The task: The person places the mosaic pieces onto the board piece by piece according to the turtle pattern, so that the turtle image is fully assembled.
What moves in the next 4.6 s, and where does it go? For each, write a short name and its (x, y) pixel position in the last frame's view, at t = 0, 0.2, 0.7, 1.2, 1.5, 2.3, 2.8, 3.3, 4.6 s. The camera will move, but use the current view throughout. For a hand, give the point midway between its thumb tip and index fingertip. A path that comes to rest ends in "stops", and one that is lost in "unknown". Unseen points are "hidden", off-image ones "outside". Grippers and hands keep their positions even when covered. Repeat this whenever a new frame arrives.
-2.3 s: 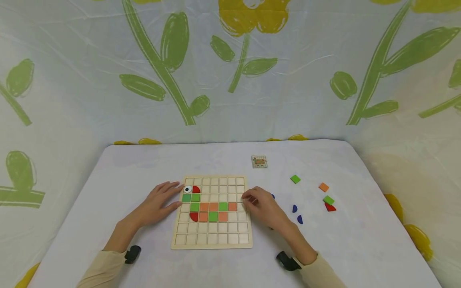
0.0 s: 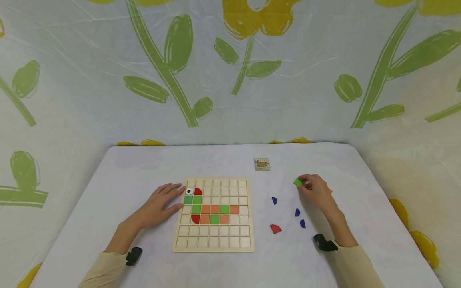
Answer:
green square tile: (298, 182) (298, 183) (293, 186) (283, 191) (275, 194) (247, 206) (236, 215) (235, 219) (234, 219)
right hand: (301, 184) (301, 183) (297, 186) (286, 191) (277, 194) (249, 207) (236, 216) (234, 220) (262, 208)

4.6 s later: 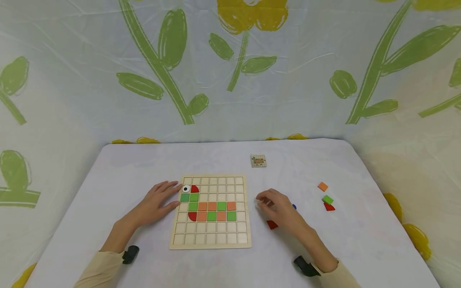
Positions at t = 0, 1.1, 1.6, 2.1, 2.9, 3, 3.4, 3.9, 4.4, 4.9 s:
green square tile: (328, 199) hidden (326, 198) (326, 199) (312, 192) (309, 191) (297, 188) (280, 185) (261, 183) (239, 189)
right hand: (258, 204) (310, 196) (329, 198) (330, 202) (315, 194) (312, 192) (299, 188) (282, 186) (261, 185) (238, 189)

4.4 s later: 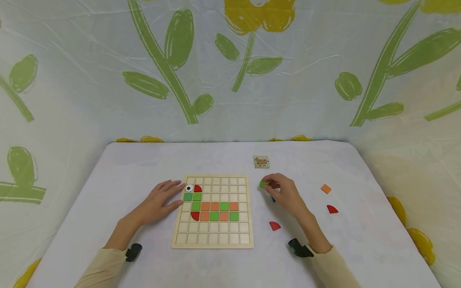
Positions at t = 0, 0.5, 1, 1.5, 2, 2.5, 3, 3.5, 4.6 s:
green square tile: (264, 184) (242, 189) (224, 194) (216, 197) stops
right hand: (264, 186) (241, 189) (224, 194) (215, 198) (215, 197) (222, 194) (237, 189) (254, 185) (304, 181)

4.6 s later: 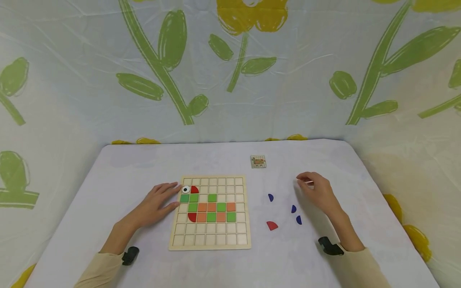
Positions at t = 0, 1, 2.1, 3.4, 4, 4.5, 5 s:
orange square tile: hidden (322, 185) (304, 182) (261, 183) (240, 189) (225, 194) (221, 197)
right hand: (300, 181) (321, 185) (305, 183) (261, 184) (241, 188) (226, 194) (221, 198)

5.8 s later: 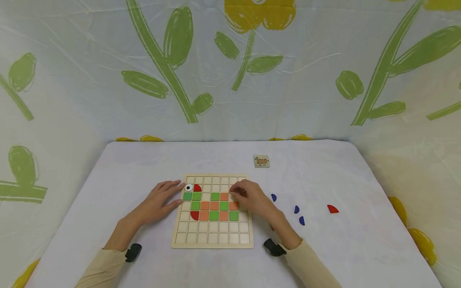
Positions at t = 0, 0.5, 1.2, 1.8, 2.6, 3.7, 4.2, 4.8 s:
red quarter-circle tile: (275, 226) (275, 226) (275, 226) (273, 225) (274, 225) (265, 208) (252, 199) (233, 192)
right hand: (231, 195) (245, 198) (264, 209) (275, 223) (273, 229) (265, 213) (252, 203) (232, 195)

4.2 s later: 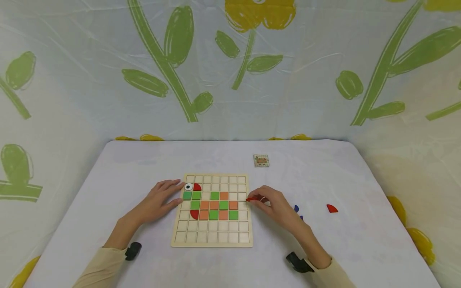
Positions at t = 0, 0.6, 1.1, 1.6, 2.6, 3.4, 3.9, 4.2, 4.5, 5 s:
red quarter-circle tile: (251, 198) (233, 191) (219, 190) (208, 191) (205, 196) stops
right hand: (251, 202) (232, 194) (218, 192) (208, 192) (204, 196) (209, 193) (226, 189) (236, 188) (248, 188) (270, 187)

